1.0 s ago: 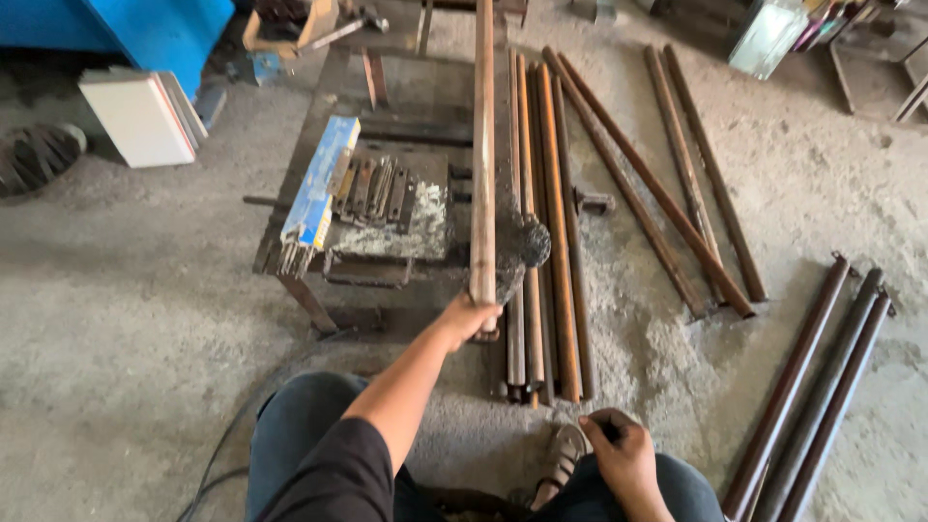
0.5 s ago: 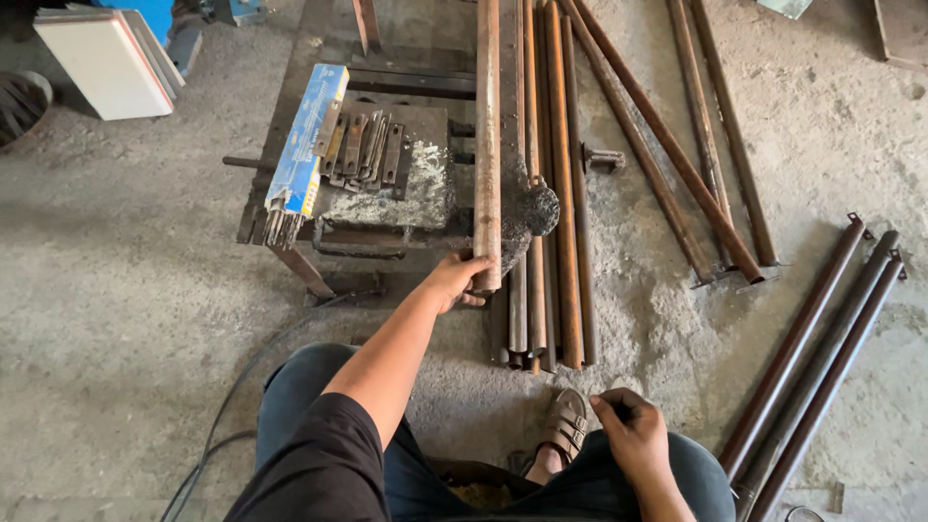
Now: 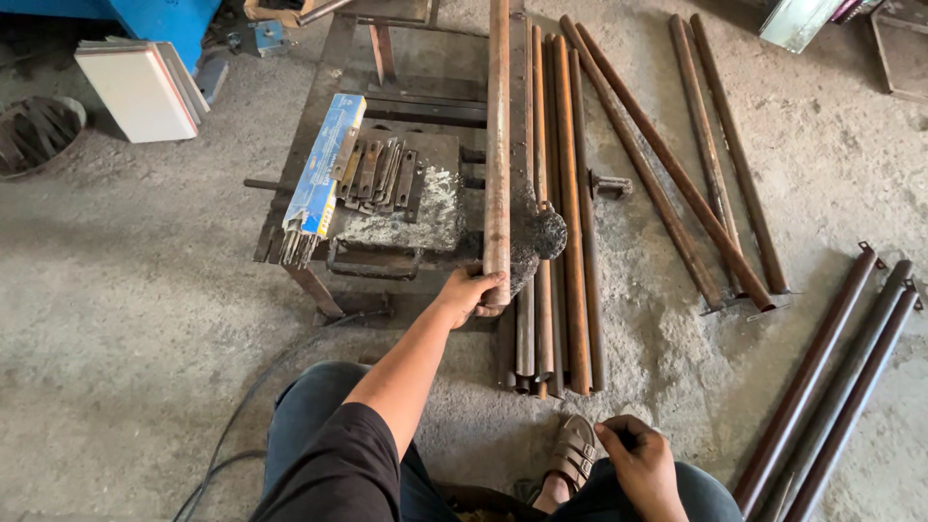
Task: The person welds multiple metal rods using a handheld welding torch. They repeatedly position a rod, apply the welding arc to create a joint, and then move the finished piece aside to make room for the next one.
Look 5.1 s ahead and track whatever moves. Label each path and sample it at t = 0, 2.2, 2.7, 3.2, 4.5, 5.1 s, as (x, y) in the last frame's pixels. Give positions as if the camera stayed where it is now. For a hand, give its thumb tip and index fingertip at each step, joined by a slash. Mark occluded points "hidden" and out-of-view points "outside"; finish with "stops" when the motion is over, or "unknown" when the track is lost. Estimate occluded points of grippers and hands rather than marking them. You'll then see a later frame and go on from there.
rusty steel pipe: (497, 149) (498, 212) stops
small flat metal plate with holes: (368, 170) (371, 166) (373, 165) (436, 308) (491, 305) (497, 303)
welding electrode holder with rod: hidden hidden (769, 514) (696, 339) (587, 349) (572, 351)
left hand: (501, 274)/(500, 273) (380, 191)/(356, 187) (368, 185)/(366, 175) (443, 317)/(445, 320) (473, 309)/(472, 309) (474, 307)/(473, 308)

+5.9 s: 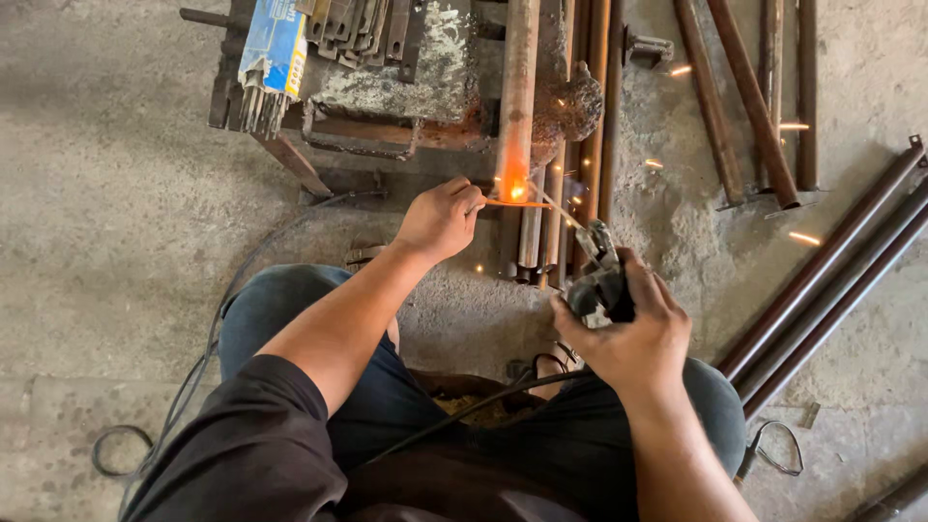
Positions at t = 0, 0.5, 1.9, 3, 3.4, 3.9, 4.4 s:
welding electrode holder with rod: (602, 276) (590, 278) (585, 277) (645, 275) (541, 312) (592, 294) (542, 311)
right hand: (560, 299)/(614, 250) (556, 309)/(614, 252) (553, 304)/(605, 256) (621, 267)/(631, 263) (531, 339)/(567, 290) (560, 317)/(605, 289) (525, 339)/(560, 291)

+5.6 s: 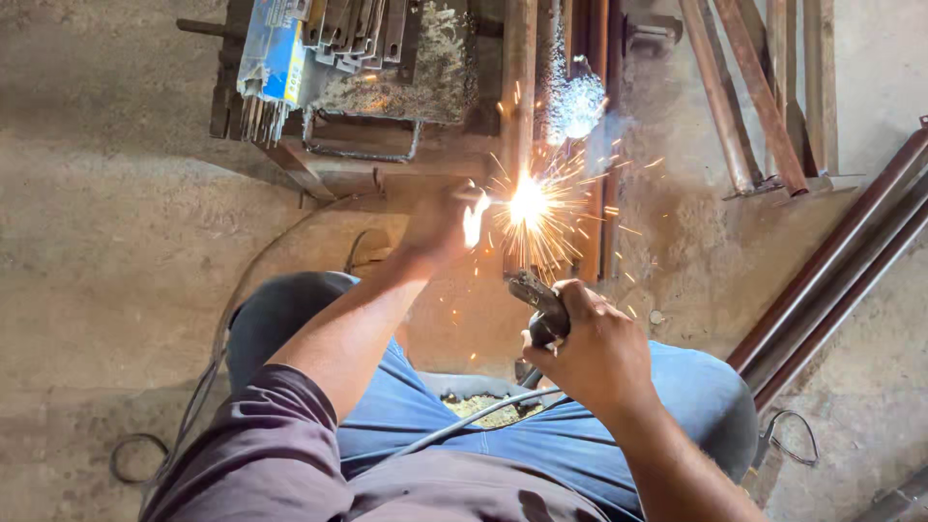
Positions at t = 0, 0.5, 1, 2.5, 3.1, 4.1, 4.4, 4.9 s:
welding electrode holder with rod: (544, 309) (568, 304) (617, 282) (644, 267) (664, 235) (572, 191) (562, 196) (558, 198)
left hand: (475, 207)/(479, 208) (478, 207)/(480, 205) (483, 209)/(482, 209) (471, 215)/(476, 211) (485, 223)/(459, 217) (486, 226)/(449, 227) (482, 226)/(450, 226) (475, 227)/(451, 222)
right hand: (527, 342)/(558, 301) (541, 321)/(583, 282) (574, 302)/(627, 261) (596, 282)/(647, 248) (621, 260)/(683, 216) (540, 242)/(584, 164) (537, 243)/(573, 170) (536, 247)/(567, 171)

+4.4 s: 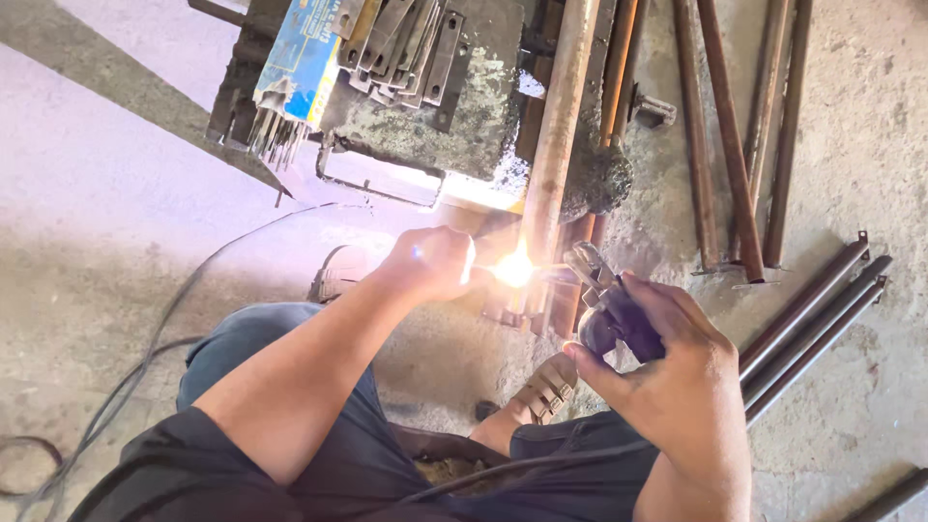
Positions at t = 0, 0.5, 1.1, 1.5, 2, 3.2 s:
left hand: (491, 282)/(453, 269) (481, 279)/(453, 264) (483, 282)/(443, 271) (486, 284)/(445, 273) (481, 283)/(446, 269) (484, 306)/(444, 282)
right hand: (574, 348)/(630, 280) (572, 352)/(623, 280) (589, 337)/(644, 268) (582, 338)/(636, 270) (582, 338)/(629, 273) (576, 345)/(626, 276)

